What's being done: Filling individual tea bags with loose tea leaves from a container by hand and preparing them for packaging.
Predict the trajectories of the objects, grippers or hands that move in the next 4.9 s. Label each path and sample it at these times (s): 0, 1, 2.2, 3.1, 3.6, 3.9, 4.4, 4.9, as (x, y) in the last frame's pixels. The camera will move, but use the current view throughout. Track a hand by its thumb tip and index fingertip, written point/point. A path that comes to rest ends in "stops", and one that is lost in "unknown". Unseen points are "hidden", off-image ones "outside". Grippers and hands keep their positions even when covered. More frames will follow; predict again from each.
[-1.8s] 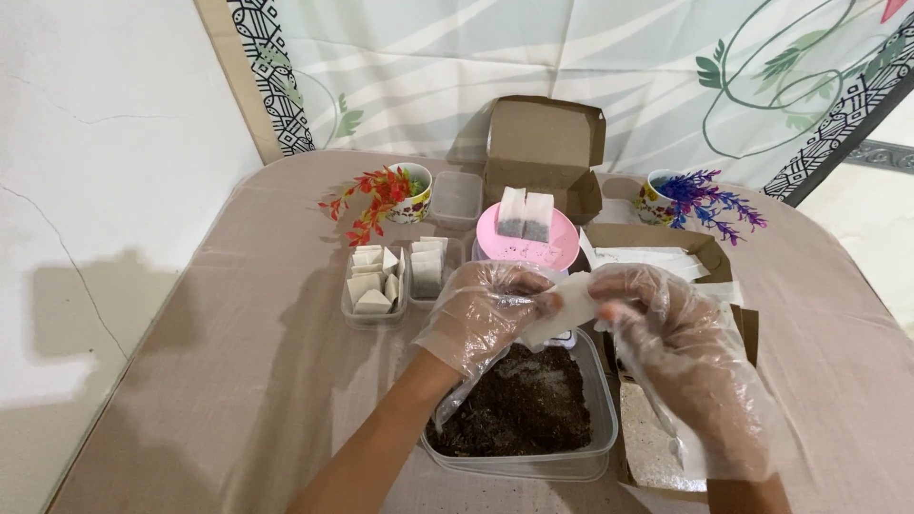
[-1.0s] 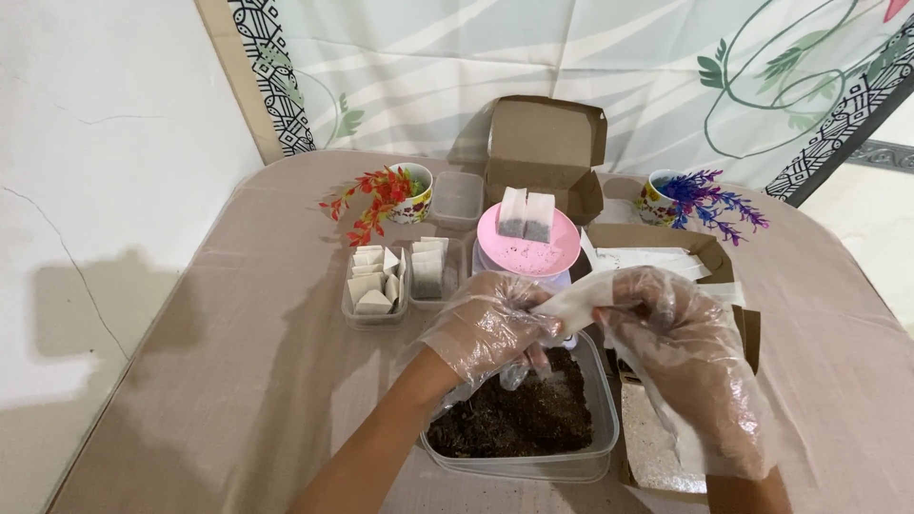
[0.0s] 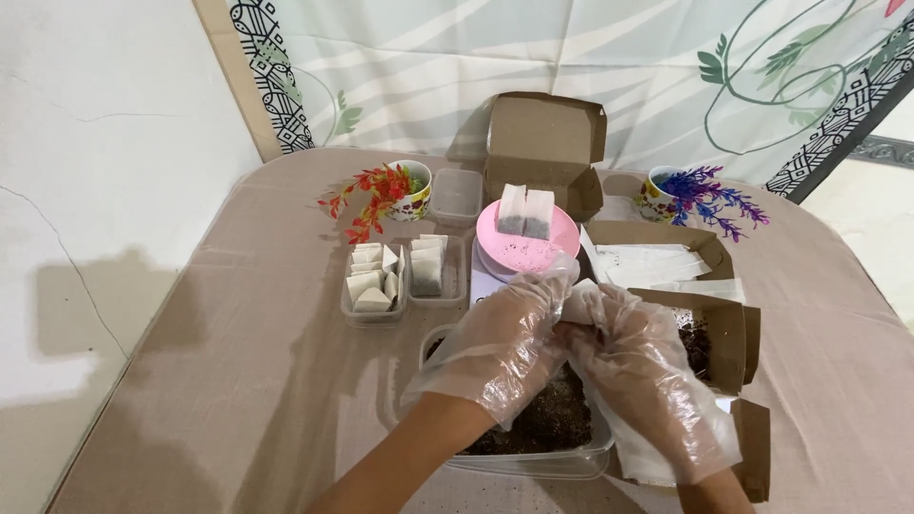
white paper tea bag: (578, 303) (523, 278) stops
left hand: (545, 337)/(564, 305) (523, 310)/(515, 289) (524, 314)/(519, 298) (522, 312)/(518, 296) (517, 311)/(519, 297) (520, 312)/(519, 300) (525, 317)/(511, 300) (528, 315)/(518, 302)
right hand: (565, 330)/(562, 316) (537, 361)/(521, 356) (482, 409)/(483, 399) (538, 391)/(517, 408) (524, 383)/(530, 403) (542, 386)/(520, 389) (688, 324)/(689, 346) (556, 364)/(525, 362)

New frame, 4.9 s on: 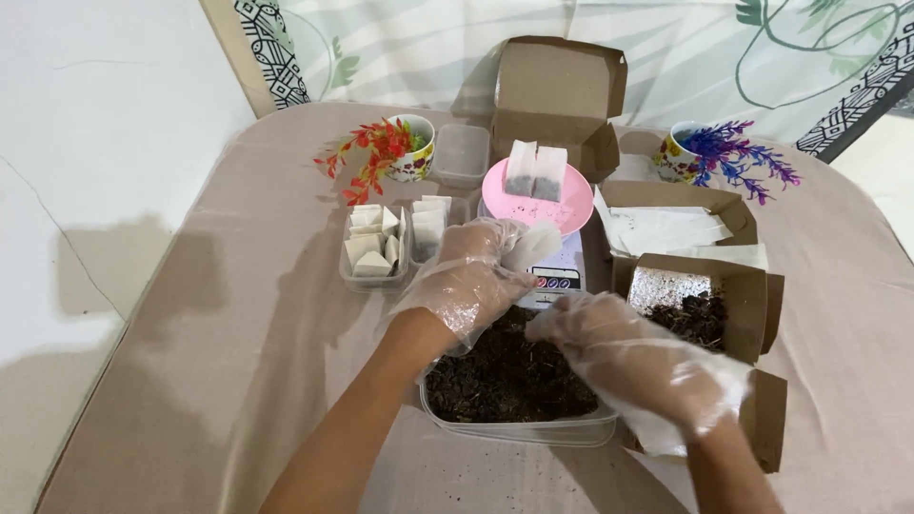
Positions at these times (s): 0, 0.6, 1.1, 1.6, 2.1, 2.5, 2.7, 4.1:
white paper tea bag: (534, 246) (533, 244) (512, 228) (498, 205) (513, 219) (509, 221) (512, 224) (506, 212)
left hand: (535, 282)/(524, 267) (540, 273)/(506, 262) (521, 262)/(493, 256) (515, 242)/(486, 226) (525, 259)/(499, 225) (511, 247)/(499, 230) (517, 258)/(497, 230) (510, 240)/(493, 221)
right hand: (563, 333)/(530, 330) (509, 362)/(537, 350) (544, 331)/(522, 329) (556, 316)/(537, 317) (719, 297)/(686, 304) (542, 375)/(534, 362) (513, 371)/(539, 357) (556, 349)/(543, 333)

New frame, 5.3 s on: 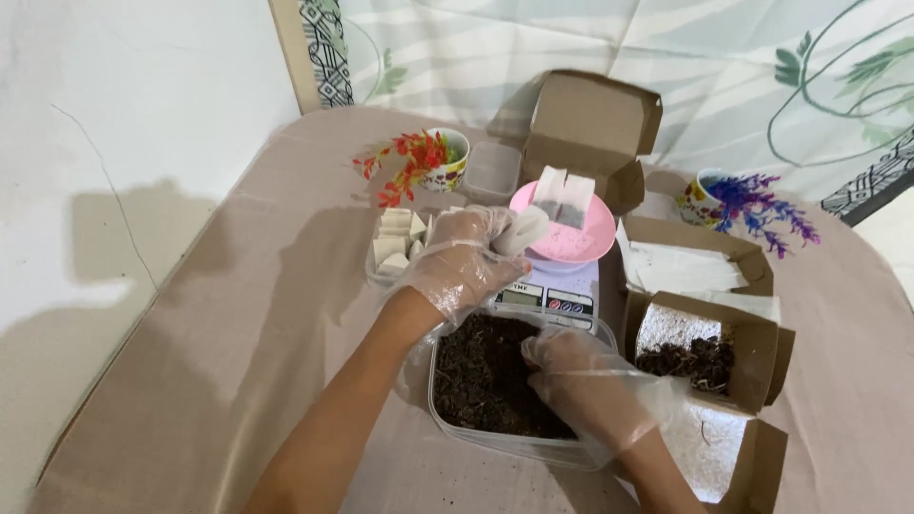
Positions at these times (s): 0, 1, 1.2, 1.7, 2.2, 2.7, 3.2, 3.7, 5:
white paper tea bag: (523, 230) (528, 234) (526, 233) (528, 236) (533, 237) stops
left hand: (522, 267)/(490, 260) (527, 272)/(505, 265) (525, 273)/(494, 263) (525, 273)/(493, 263) (527, 276)/(498, 266) (531, 278)/(510, 267) (531, 278)/(516, 263) (531, 276)/(518, 260) (536, 282)/(517, 272)
right hand: (541, 379)/(539, 376) (563, 362)/(553, 363) (559, 366)/(554, 373) (538, 385)/(537, 371) (552, 390)/(526, 356) (559, 357)/(572, 376) (580, 358)/(565, 366) (699, 339)/(694, 343) (538, 375)/(534, 380)

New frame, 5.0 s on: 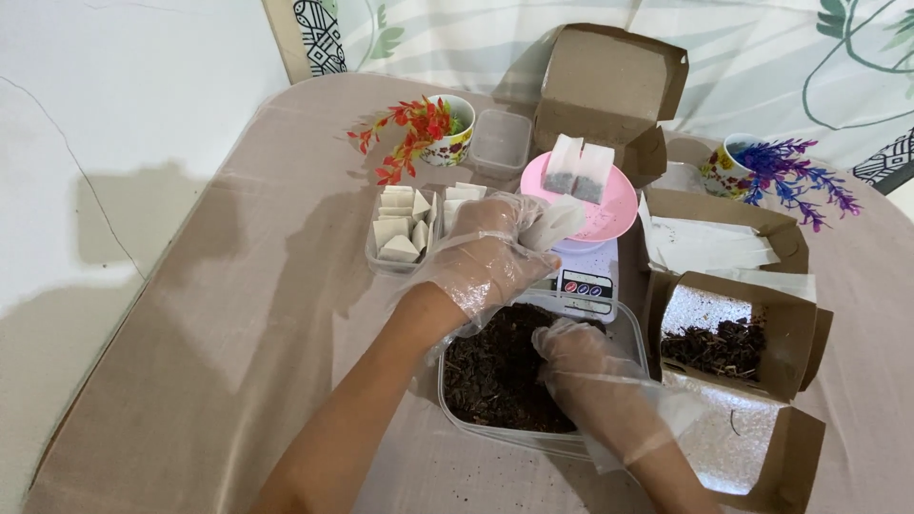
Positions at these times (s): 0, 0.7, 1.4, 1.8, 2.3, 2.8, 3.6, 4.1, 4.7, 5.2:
right hand: (555, 364)/(550, 368) (765, 333)/(741, 319) (572, 363)/(556, 370) (595, 357)/(593, 369) (749, 318)/(736, 334) (563, 350)/(549, 348) (592, 341)/(579, 329) (563, 365)/(564, 372) (583, 358)/(571, 364) (703, 324)/(691, 333)

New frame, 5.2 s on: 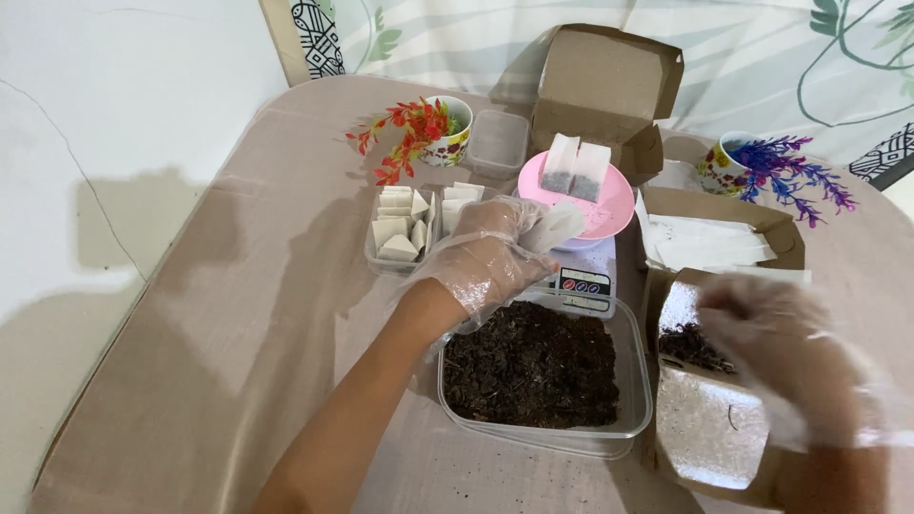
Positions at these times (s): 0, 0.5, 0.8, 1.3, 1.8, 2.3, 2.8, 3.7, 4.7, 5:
left hand: (558, 264)/(516, 255) (556, 271)/(535, 254) (556, 269)/(531, 258) (558, 271)/(542, 252) (557, 270)/(532, 257) (555, 270)/(534, 260) (556, 271)/(534, 259) (556, 274)/(541, 258) (558, 275)/(542, 256) (556, 278)/(546, 262)
right hand: (699, 318)/(688, 328) (614, 395)/(572, 332) (568, 334)/(560, 354) (576, 344)/(595, 349) (580, 347)/(558, 337) (576, 354)/(564, 365) (580, 340)/(581, 343) (601, 354)/(562, 343) (581, 355)/(556, 343) (581, 374)/(538, 335)

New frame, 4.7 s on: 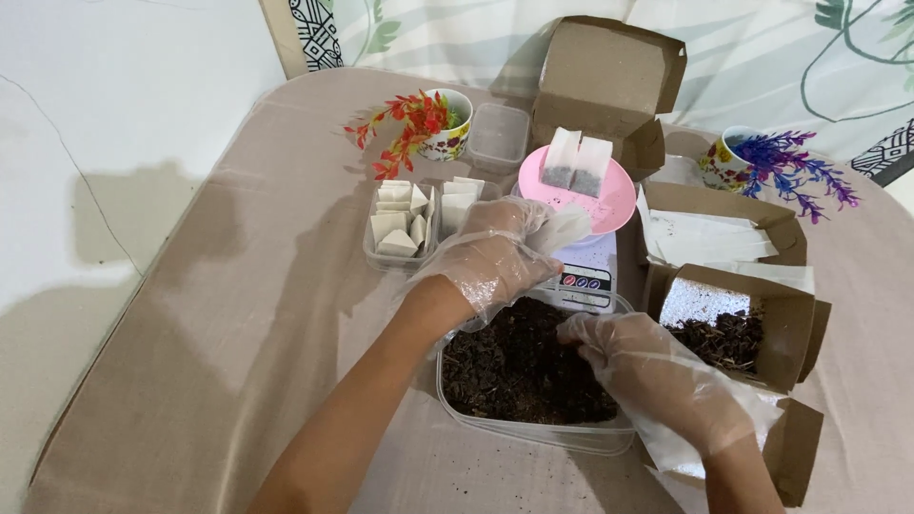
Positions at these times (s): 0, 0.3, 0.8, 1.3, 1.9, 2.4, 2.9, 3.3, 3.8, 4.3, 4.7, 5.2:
white paper tea bag: (563, 228) (565, 229) (564, 230) (567, 247) (562, 263) (562, 270) (564, 290) (580, 321) stops
pinch of dark tea leaves: hidden hidden hidden hidden hidden hidden hidden (637, 323) (618, 323) (608, 334) (610, 333) (594, 330)
left hand: (557, 272)/(541, 252) (555, 274)/(545, 259) (557, 273)/(546, 254) (563, 290)/(539, 258) (547, 302)/(531, 280) (539, 303)/(534, 291) (520, 312)/(523, 309) (519, 334)/(535, 342) (533, 343)/(545, 345) (530, 344)/(550, 343) (528, 345)/(548, 348) (538, 341)/(555, 346)
right hand: (580, 352)/(555, 341) (580, 371)/(537, 331) (609, 351)/(574, 343) (614, 358)/(566, 321) (561, 389)/(550, 323) (545, 381)/(549, 333) (584, 363)/(558, 348) (626, 333)/(616, 317) (612, 327)/(600, 320) (630, 325)/(603, 316) (630, 334)/(601, 316) (658, 330)/(613, 310)

